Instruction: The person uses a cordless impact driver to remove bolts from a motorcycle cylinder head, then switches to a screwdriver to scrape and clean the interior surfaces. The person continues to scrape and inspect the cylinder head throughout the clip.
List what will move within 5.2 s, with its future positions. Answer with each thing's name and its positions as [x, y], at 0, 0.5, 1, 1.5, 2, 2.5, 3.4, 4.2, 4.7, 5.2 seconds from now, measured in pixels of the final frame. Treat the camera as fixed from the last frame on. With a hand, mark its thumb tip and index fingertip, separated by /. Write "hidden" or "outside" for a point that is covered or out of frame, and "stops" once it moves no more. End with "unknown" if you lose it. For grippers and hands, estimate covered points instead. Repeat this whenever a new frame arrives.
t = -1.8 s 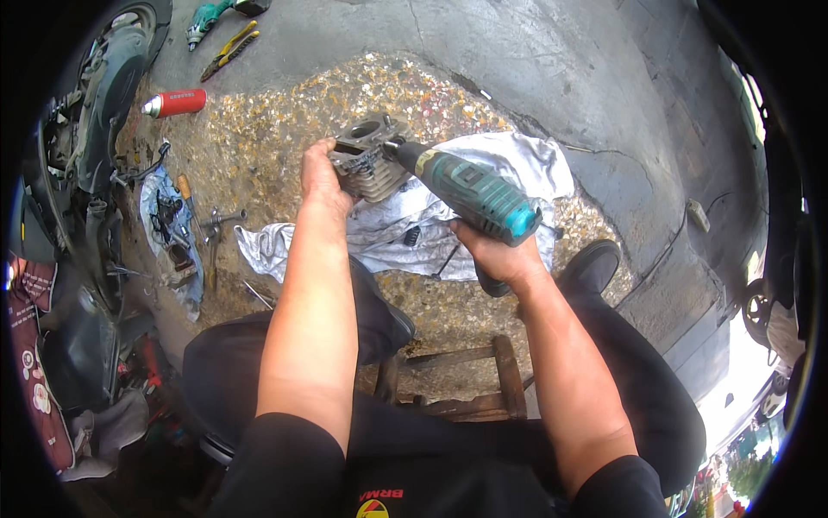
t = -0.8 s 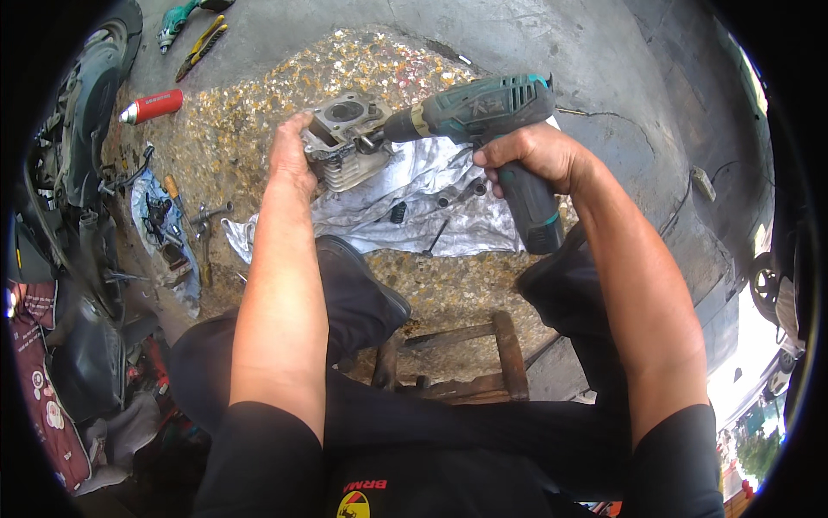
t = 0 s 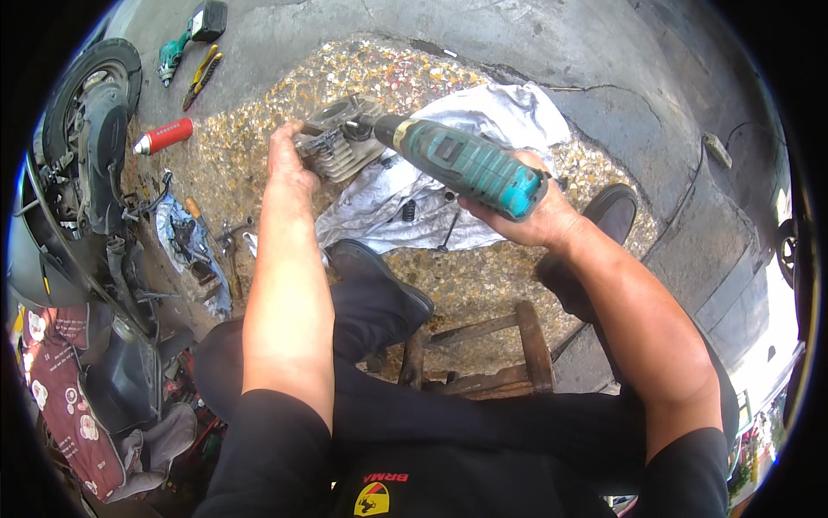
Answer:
finned metal cylinder head: [340, 139] [335, 141] [328, 156] [326, 146] [326, 136] [328, 132] [300, 83] [100, 127] [139, 150] [127, 168]
worn teal and black cordless drill: [466, 166] [458, 143] [446, 114] [413, 188] [405, 186] [417, 183] [552, 41] [369, 38] [274, 116] [365, 135]
left hand: [297, 120]/[307, 120] [294, 122]/[305, 124] [282, 140]/[297, 134] [290, 135]/[305, 133] [290, 126]/[316, 123] [291, 121]/[316, 116] [289, 98]/[239, 71] [133, 172]/[56, 132] [149, 175]/[95, 123] [104, 187]/[85, 153]
right hand: [467, 200]/[462, 180] [445, 194]/[443, 188] [433, 168]/[439, 175] [412, 215]/[414, 198] [424, 206]/[428, 182] [425, 203]/[432, 179] [547, 93]/[533, 53] [381, 256]/[299, 106] [325, 263]/[238, 158] [396, 254]/[339, 201]

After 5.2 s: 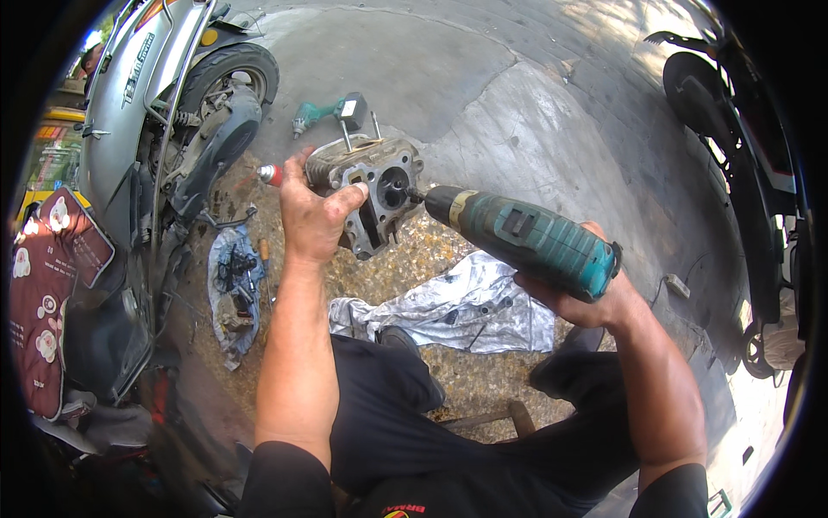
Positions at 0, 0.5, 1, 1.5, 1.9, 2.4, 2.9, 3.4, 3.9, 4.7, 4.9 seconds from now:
finned metal cylinder head: [367, 189] [367, 197] [360, 175] [353, 175] [371, 198] [375, 205] [373, 203] [383, 217] [381, 209] [380, 204] [388, 204]
worn teal and black cordless drill: [530, 243] [514, 253] [519, 257] [518, 246] [481, 266] [506, 270] [505, 264] [511, 269] [515, 270] [524, 258] [523, 258]
left hand: [360, 187]/[323, 148] [352, 190]/[321, 152] [311, 179]/[319, 152] [348, 184]/[308, 144] [366, 189]/[338, 158] [361, 185]/[348, 165] [367, 186]/[344, 163] [389, 198]/[357, 173] [384, 193]/[352, 164] [391, 199]/[349, 157] [392, 203]/[356, 162]
right hand: [525, 278]/[518, 257] [500, 296]/[497, 274] [488, 306]/[481, 280] [488, 284]/[479, 251] [499, 279]/[498, 241] [512, 301]/[507, 249] [514, 290]/[516, 254] [522, 298]/[518, 269] [521, 298]/[517, 270] [516, 296]/[509, 268] [515, 298]/[502, 266]

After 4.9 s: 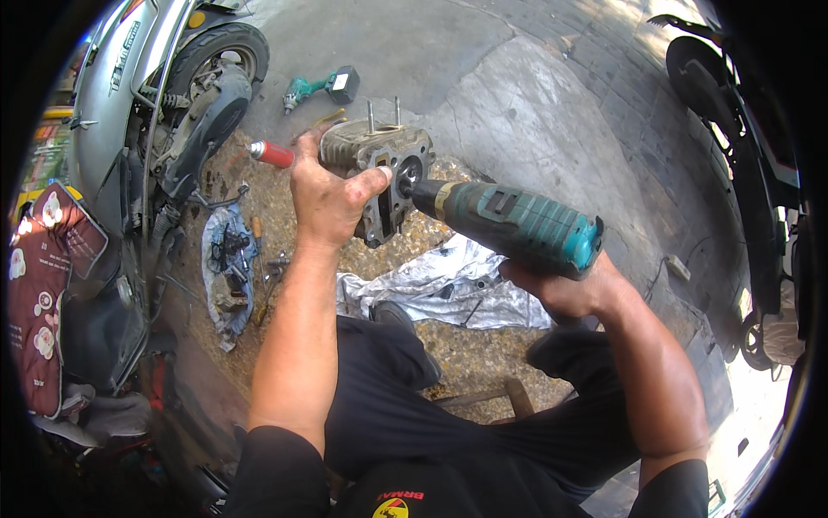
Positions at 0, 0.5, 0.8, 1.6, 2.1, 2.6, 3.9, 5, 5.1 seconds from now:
finned metal cylinder head: [376, 172] [357, 160] [359, 171] [364, 181] [362, 182] [351, 180] [395, 193] [464, 229] [463, 224]
worn teal and black cordless drill: [520, 228] [552, 214] [552, 221] [545, 223] [545, 220] [539, 228] [585, 192] [579, 242] [575, 251]
left hand: [380, 171]/[344, 130] [316, 164]/[313, 117] [314, 168]/[320, 117] [327, 170]/[333, 124] [315, 170]/[328, 129] [312, 171]/[318, 126] [402, 184]/[360, 151] [481, 241]/[440, 210] [484, 241]/[443, 213]
right hand: [511, 270]/[497, 236] [520, 275]/[517, 253] [518, 280]/[511, 252] [518, 280]/[505, 242] [513, 280]/[500, 242] [512, 288]/[499, 248] [579, 233]/[580, 203] [566, 245]/[561, 250] [565, 253]/[559, 258]

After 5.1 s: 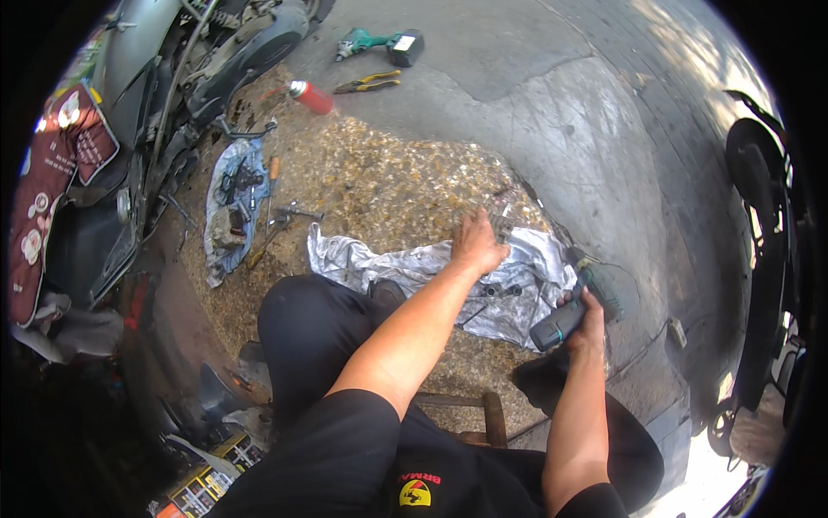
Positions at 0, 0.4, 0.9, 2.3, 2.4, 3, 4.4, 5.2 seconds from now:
finned metal cylinder head: [492, 225] [487, 211] [438, 210] hidden hidden hidden hidden hidden
worn teal and black cordless drill: [591, 286] [570, 306] [543, 306] hidden hidden hidden hidden hidden
left hand: [507, 249]/[473, 207] [516, 209]/[480, 190] [425, 192]/[393, 187] [228, 468]/[236, 472] [215, 463]/[223, 467] [186, 449]/[193, 452] [115, 393]/[117, 394] [95, 311]/[97, 310]
right hand: [582, 286]/[575, 288] [559, 320]/[556, 325] [586, 218]/[584, 223] [156, 232]/[167, 211] [141, 251]/[151, 235] [93, 394]/[97, 391] [66, 297]/[69, 292] [44, 270]/[46, 262]

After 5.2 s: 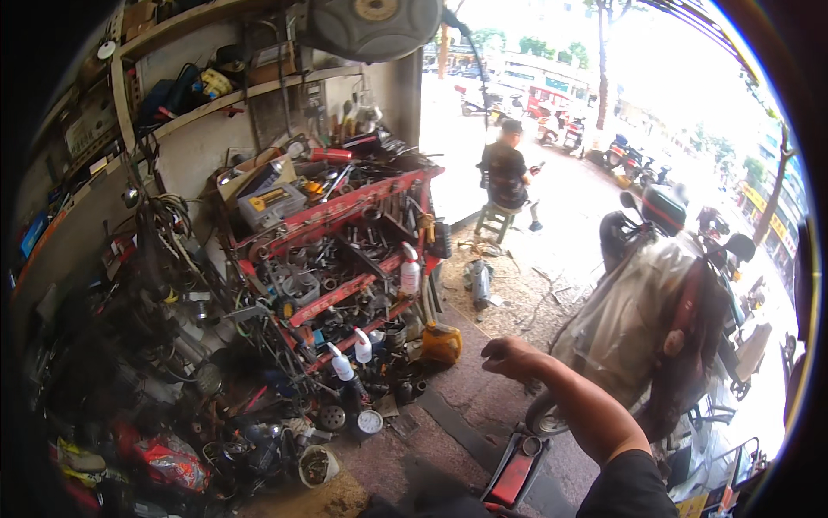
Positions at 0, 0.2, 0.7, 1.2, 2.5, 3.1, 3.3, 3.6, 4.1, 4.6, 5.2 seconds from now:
black and red utility knife: hidden hidden hidden [432, 211] outside outside [676, 516] [707, 464] [723, 431] [737, 383] [746, 356]
left hand: outside [259, 494]/[259, 493] [295, 508]/[296, 511] [286, 467]/[290, 471] outside [653, 507]/[647, 503] [665, 480]/[659, 476] [686, 453]/[679, 452] [710, 417]/[703, 418] [691, 367]/[685, 369] [697, 332]/[691, 334]
right hand: [483, 365]/[482, 354] [452, 299]/[453, 290] [383, 181]/[390, 176] [429, 217]/[426, 217] outside outside outside/[675, 512] [710, 465]/[706, 462] [725, 430]/[721, 431] [738, 381]/[735, 385] [744, 355]/[744, 357]

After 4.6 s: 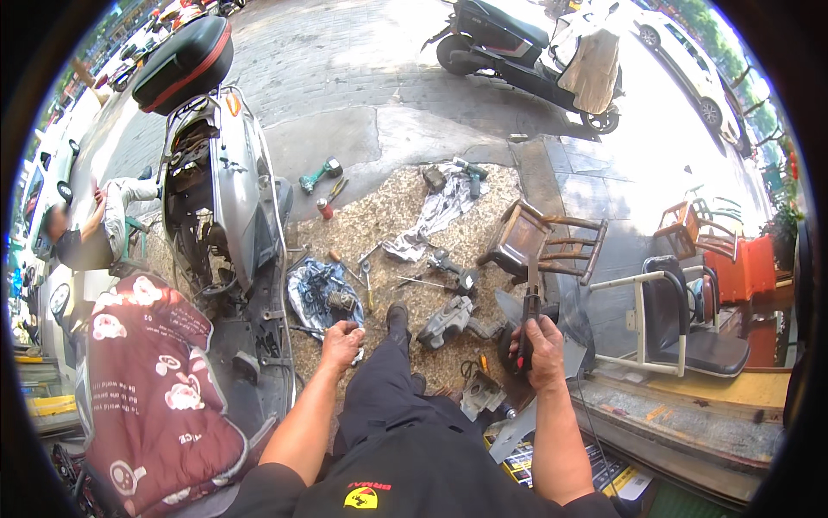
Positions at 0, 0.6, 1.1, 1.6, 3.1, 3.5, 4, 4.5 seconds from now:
finned metal cylinder head: [433, 180] [433, 180] [433, 180] [430, 182] [431, 132] stops
black and red utility knife: [529, 321] [561, 175] [516, 122] [482, 142] [445, 145] [442, 144] stops
left hand: [363, 329]/[359, 326] [368, 198]/[364, 201] [417, 166]/[408, 174] [441, 180]/[419, 188] [438, 136]/[415, 126] stops
right hand: [528, 320]/[524, 327] [555, 175]/[555, 178] [511, 121]/[512, 124] [479, 139]/[477, 143] [449, 145]/[452, 143] [445, 146]/[448, 144] stops

